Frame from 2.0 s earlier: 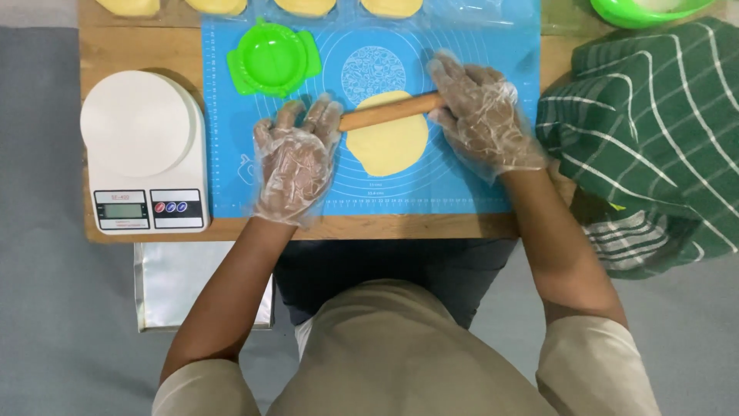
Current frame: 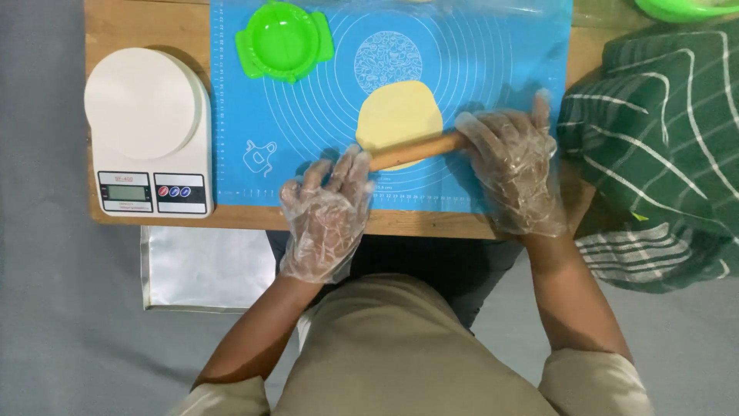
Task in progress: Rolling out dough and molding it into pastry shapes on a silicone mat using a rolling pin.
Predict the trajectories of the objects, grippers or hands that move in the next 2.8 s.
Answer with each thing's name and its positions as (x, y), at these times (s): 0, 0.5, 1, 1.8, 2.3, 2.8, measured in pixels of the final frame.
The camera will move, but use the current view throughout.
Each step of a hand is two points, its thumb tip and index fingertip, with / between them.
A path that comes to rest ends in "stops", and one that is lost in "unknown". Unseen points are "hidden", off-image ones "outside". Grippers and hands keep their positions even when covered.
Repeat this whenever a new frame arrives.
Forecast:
wooden rolling pin: (417, 150) (410, 153) (399, 172) (416, 129) (395, 133) (406, 156)
left hand: (320, 184)/(327, 177) (363, 164)/(383, 137) (329, 166)/(346, 150) (358, 119)/(368, 75) (310, 98)/(334, 57) (360, 142)/(367, 112)
right hand: (458, 129)/(463, 117) (453, 181)/(461, 136) (447, 193)/(437, 174) (460, 158)/(462, 133) (430, 200)/(422, 167) (458, 195)/(447, 159)

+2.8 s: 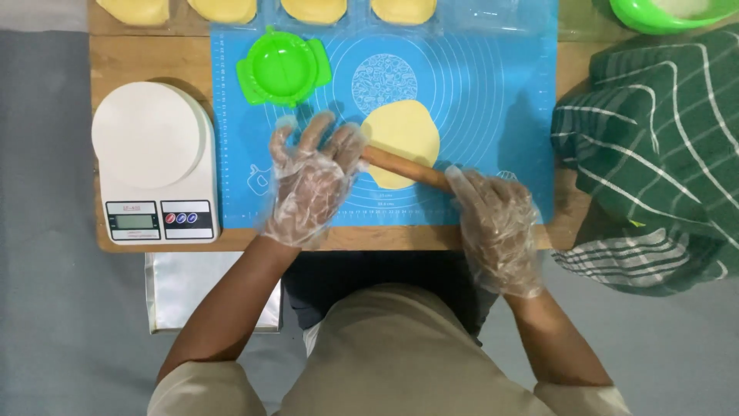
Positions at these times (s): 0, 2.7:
wooden rolling pin: (406, 169) (391, 168)
left hand: (361, 157)/(366, 127) (275, 154)/(312, 134)
right hand: (459, 205)/(447, 171) (445, 166)/(442, 150)

